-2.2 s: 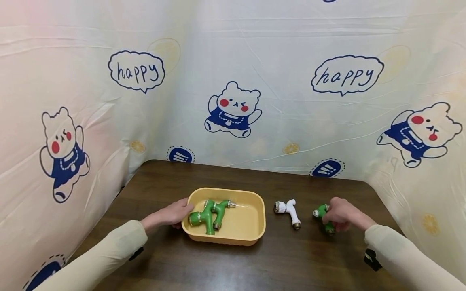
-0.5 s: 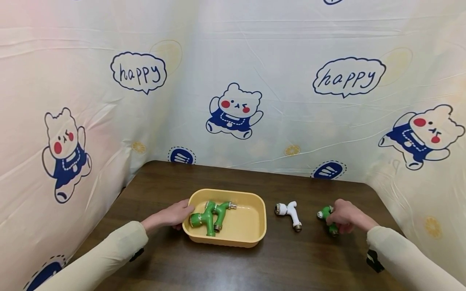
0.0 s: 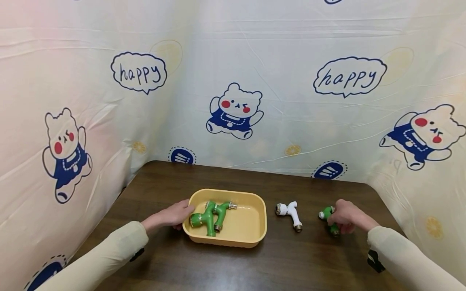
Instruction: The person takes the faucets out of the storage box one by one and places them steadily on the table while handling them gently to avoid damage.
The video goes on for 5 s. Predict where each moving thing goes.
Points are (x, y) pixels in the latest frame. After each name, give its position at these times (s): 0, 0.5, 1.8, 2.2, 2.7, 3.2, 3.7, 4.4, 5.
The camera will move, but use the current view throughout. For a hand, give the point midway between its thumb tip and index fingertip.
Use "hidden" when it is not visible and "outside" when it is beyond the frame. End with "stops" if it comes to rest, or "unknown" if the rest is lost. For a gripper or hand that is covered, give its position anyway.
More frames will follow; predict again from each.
right hand: (328, 225) (328, 225) (326, 224) (329, 223) (327, 222) (320, 218) (313, 216) (302, 213) (291, 210)

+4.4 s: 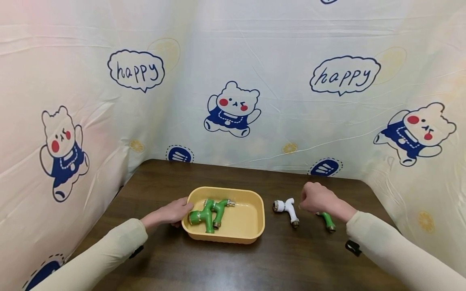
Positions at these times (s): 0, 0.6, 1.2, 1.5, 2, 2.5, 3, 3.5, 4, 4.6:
right hand: (299, 209) (288, 206) (273, 204) (267, 202) (258, 200) (251, 202) (245, 204) (238, 207) (231, 207) (224, 211)

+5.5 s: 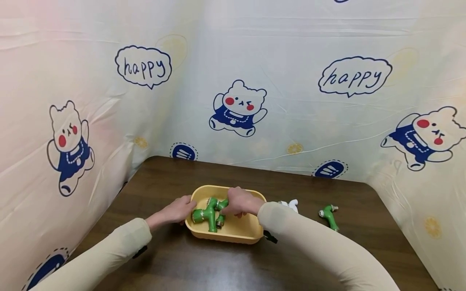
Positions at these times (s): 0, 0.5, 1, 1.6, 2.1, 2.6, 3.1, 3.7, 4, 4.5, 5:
green faucet: (222, 208) (222, 208) (225, 209) (231, 211) (234, 212) (234, 212) (234, 214) stops
right hand: (219, 214) (219, 215) (223, 216) (229, 218) (233, 217) (231, 218) (230, 219) stops

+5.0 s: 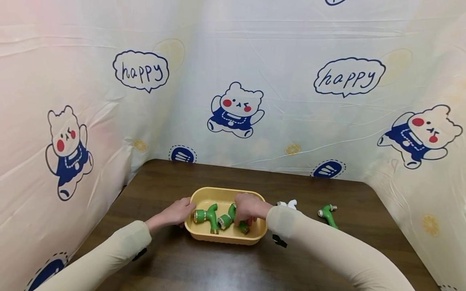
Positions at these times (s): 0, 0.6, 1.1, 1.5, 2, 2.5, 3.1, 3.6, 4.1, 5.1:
green faucet: (234, 217) (234, 217) (235, 216) (236, 215) (237, 216) (237, 213) (237, 213) (239, 213) (241, 213) (243, 211)
right hand: (231, 222) (233, 221) (235, 220) (236, 220) (236, 221) (236, 219) (237, 219) (238, 218) (241, 219) (245, 217)

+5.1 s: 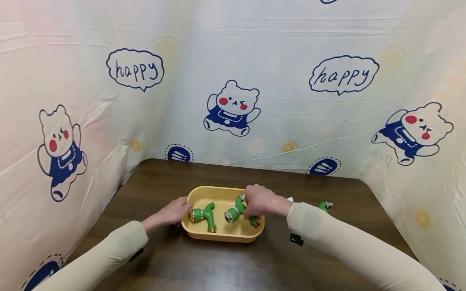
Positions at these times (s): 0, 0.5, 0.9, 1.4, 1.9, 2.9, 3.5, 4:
green faucet: (240, 209) (244, 210) (246, 211) (248, 211) (252, 213) (260, 215) (263, 219) (269, 222)
right hand: (242, 216) (245, 217) (248, 219) (251, 220) (254, 221) (261, 224) (266, 227) (273, 229)

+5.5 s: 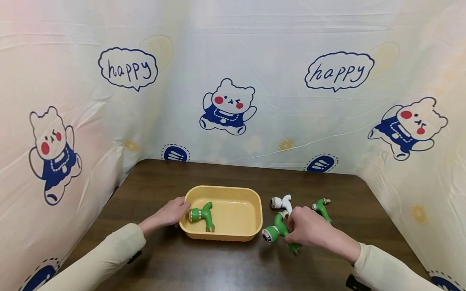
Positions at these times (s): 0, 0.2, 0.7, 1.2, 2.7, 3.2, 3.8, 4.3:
green faucet: (280, 230) (281, 229) (287, 234) (291, 238) stops
right hand: (286, 240) (287, 241) (292, 246) (295, 252) (294, 256) stops

